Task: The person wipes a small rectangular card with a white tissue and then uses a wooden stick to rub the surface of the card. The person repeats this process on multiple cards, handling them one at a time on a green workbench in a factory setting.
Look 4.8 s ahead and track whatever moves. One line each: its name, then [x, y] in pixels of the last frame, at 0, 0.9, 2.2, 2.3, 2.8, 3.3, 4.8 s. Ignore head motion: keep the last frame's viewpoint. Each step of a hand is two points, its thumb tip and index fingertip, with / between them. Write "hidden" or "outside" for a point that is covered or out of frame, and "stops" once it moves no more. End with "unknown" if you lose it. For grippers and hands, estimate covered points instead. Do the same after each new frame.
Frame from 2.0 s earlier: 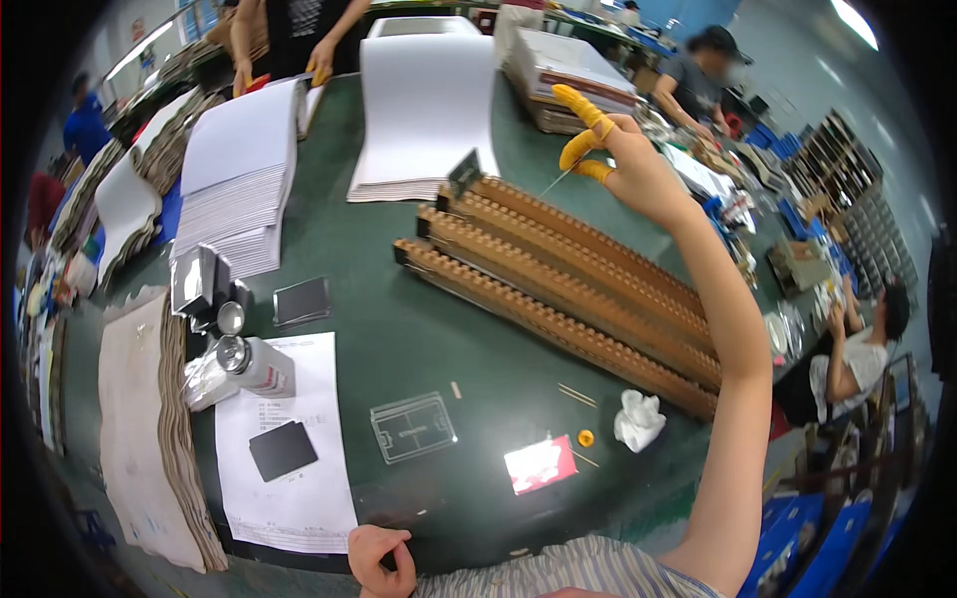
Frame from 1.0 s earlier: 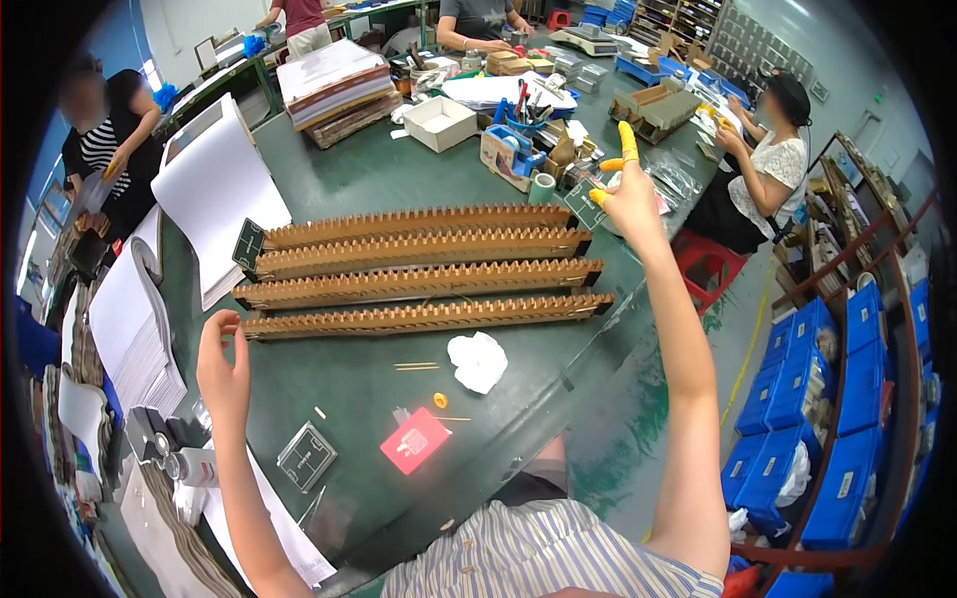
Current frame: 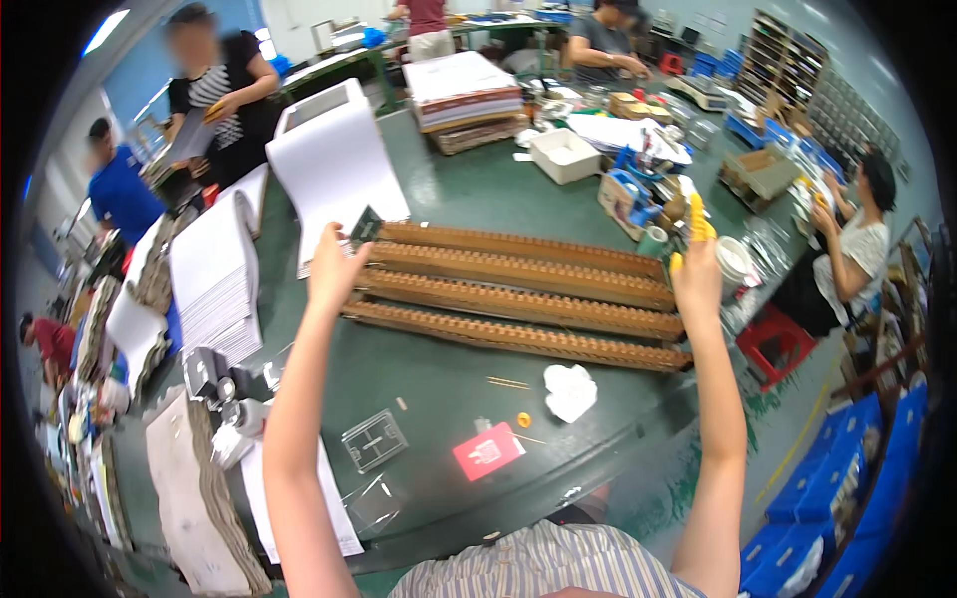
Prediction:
green soccer-field card: [365, 227] [376, 195] [603, 377] [592, 408] [515, 479] [538, 499] [496, 490]
white tissue wad with round pad: [570, 392] [570, 392] [570, 392] [568, 392] [561, 394] [538, 463] [586, 387]
left hand: [367, 245]/[339, 227] [371, 202]/[347, 182] [564, 395]/[557, 346] [572, 414]/[574, 381] [508, 472]/[507, 465] [536, 489]/[523, 482] [485, 480]/[484, 478]
right hand: [679, 258]/[694, 241] [656, 249]/[683, 193] [620, 377]/[713, 249] [607, 414]/[697, 290] [556, 404]/[567, 365] [521, 468]/[528, 422] [575, 387]/[598, 334]

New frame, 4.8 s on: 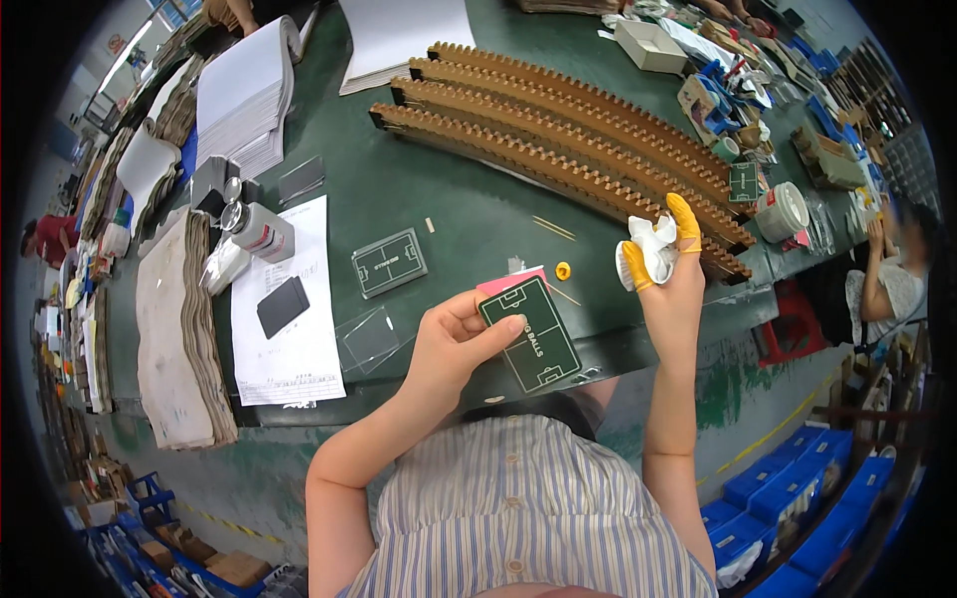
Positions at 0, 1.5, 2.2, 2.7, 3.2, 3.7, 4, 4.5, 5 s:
green soccer-field card: [529, 335] [318, 366] [333, 379] [353, 381] [386, 398] [348, 403] [393, 399] [492, 390] [494, 402]
white tissue wad with round pad: [648, 251] [534, 304] [634, 268] [642, 255] [183, 220] [187, 260] [195, 347] [520, 363] [506, 365]
left hand: [521, 318]/[518, 318] [307, 372]/[307, 371] [318, 377]/[312, 385] [341, 377]/[334, 384] [377, 399]/[375, 400] [339, 404]/[335, 410] [385, 397]/[380, 404] [487, 392]/[473, 392] [491, 401]/[475, 389]
right hand: [633, 250]/[670, 203] [283, 248]/[275, 177] [648, 267]/[656, 227] [636, 260]/[673, 218] [254, 185]/[242, 141] [224, 199]/[213, 190] [279, 302]/[224, 257] [507, 384]/[543, 312] [493, 382]/[515, 320]

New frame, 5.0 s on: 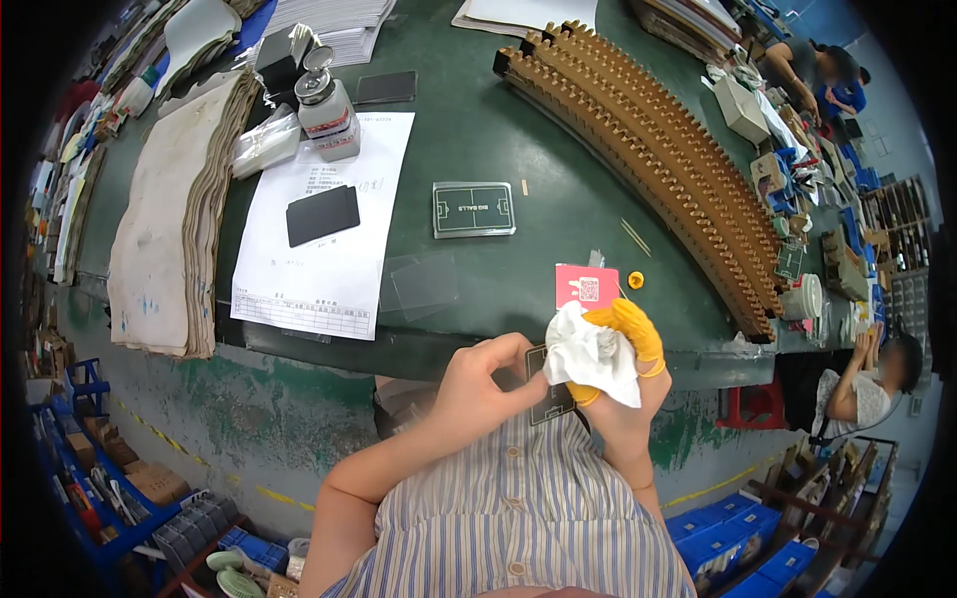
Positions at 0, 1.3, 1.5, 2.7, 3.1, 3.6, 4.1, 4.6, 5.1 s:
green soccer-field card: [547, 386] [523, 339] [514, 322] [537, 345] [550, 368] [554, 382] [544, 368] [545, 359] [542, 354]
white tissue wad with round pad: [591, 353] [574, 325] [574, 343] [678, 344] [662, 342] [623, 337] [675, 338] [607, 324] [650, 322]
left hand: [545, 385]/[529, 369] [525, 338]/[516, 340] [507, 324]/[499, 330] [527, 342]/[513, 345] [542, 364]/[527, 368] [543, 380]/[529, 383] [535, 357]/[520, 364] [539, 364]/[527, 366] [530, 346]/[519, 351]
right hand: [560, 366]/[609, 311] [541, 337]/[601, 274] [547, 350]/[602, 294] [679, 350]/[707, 305] [657, 351]/[686, 305] [593, 330]/[659, 291] [642, 338]/[701, 300] [569, 323]/[622, 287] [623, 315]/[671, 282]

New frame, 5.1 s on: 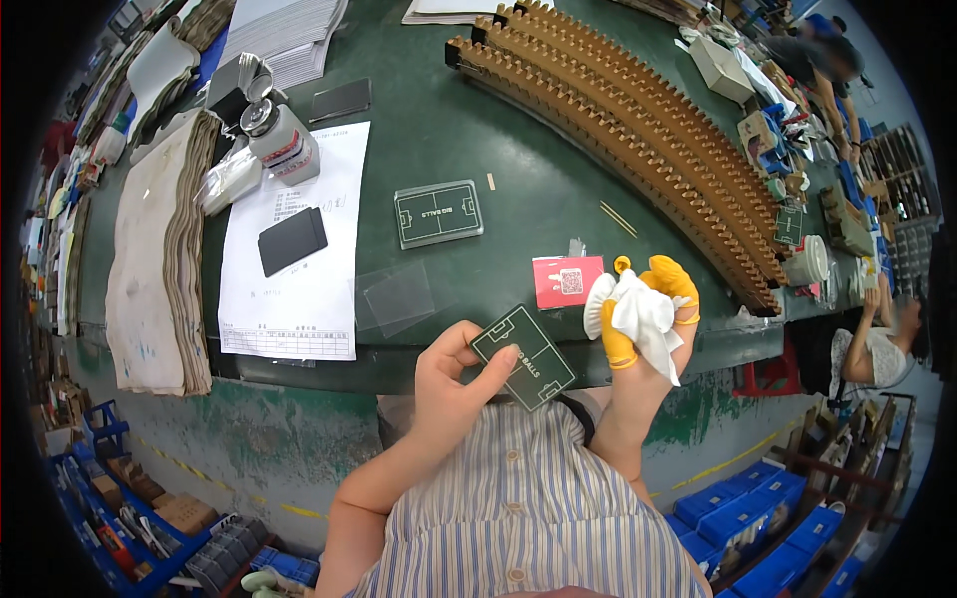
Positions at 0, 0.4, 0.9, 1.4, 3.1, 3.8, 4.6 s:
green soccer-field card: [523, 359] [528, 357] [538, 352] [550, 353] [539, 339] [531, 338] [545, 333]
white tissue wad with round pad: [634, 317] [651, 319] [668, 310] [615, 358] [616, 350] [579, 354] [634, 336]
left hand: [510, 352]/[499, 358] [512, 347]/[499, 352] [528, 354]/[504, 342] [553, 361]/[527, 354] [529, 351]/[502, 351] [543, 352]/[517, 351] [532, 340]/[507, 340]
right hand: [604, 311]/[656, 268] [621, 313]/[673, 267] [700, 299]/[662, 261] [587, 353]/[634, 314] [581, 334]/[629, 310] [564, 333]/[594, 304] [618, 317]/[648, 294]

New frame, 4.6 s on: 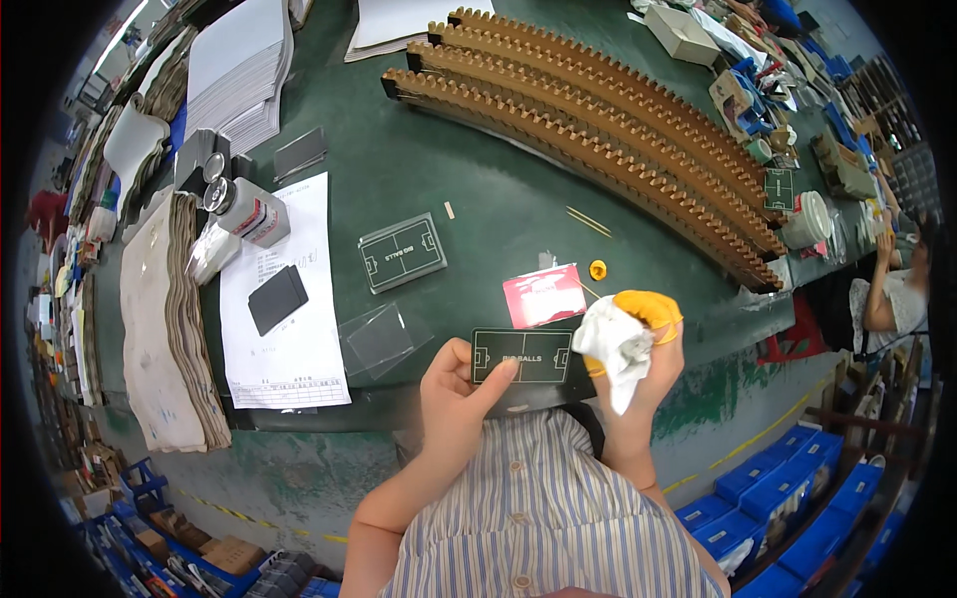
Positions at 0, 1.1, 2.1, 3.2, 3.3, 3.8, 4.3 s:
green soccer-field card: [522, 356] [584, 348] [600, 358] [589, 366] [573, 364] [568, 376] [574, 381]
white tissue wad with round pad: [613, 347] [695, 308] stops
left hand: [509, 365]/[485, 369] [573, 354]/[556, 347] [569, 346]/[578, 323] [574, 382]/[576, 376] [568, 390]/[579, 395] [571, 400]/[579, 410] [573, 413]/[581, 425]
right hand: [596, 328]/[623, 301] [650, 356]/[721, 305] [595, 403]/[651, 320] [624, 387]/[708, 301] [630, 390]/[716, 305] [643, 384]/[727, 309] [635, 381]/[726, 319]

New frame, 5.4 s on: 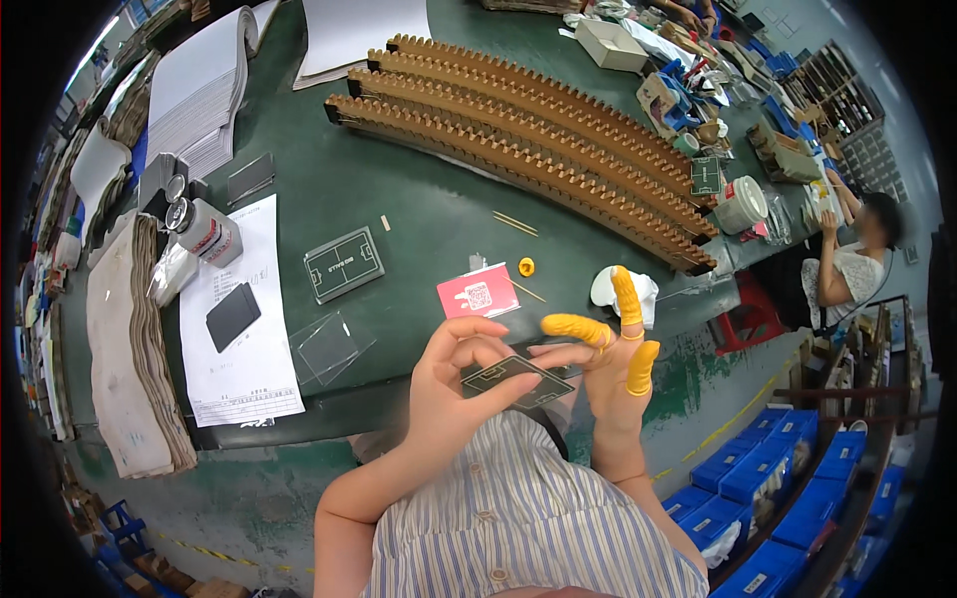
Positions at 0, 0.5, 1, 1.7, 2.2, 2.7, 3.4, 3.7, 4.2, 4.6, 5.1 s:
green soccer-field card: [517, 383] [529, 406] [498, 400] [338, 410] [391, 416] [678, 272] [668, 270] [674, 281] [678, 298] [666, 286] [668, 282]
white tissue wad with round pad: [622, 295] [622, 295] [622, 295] [622, 295] [622, 295] [624, 298] [638, 304] [650, 322] [664, 323] stops
left hand: [528, 383]/[500, 329] [554, 418]/[547, 397] [517, 412]/[508, 395] [357, 415]/[332, 407] [400, 422]/[374, 414] [680, 259]/[668, 238] [678, 261]/[659, 237] [683, 272]/[667, 245] [685, 290]/[671, 261] [673, 280]/[659, 251] [676, 272]/[658, 245]
right hand: [663, 342]/[612, 270] [649, 388]/[596, 289] [490, 340]/[488, 227] [219, 214]/[211, 198] [599, 256]/[656, 210] [619, 329]/[635, 309] [616, 345]/[629, 332] [630, 363]/[641, 351] [705, 378]/[698, 346] [705, 364]/[707, 333] [670, 342]/[712, 327]

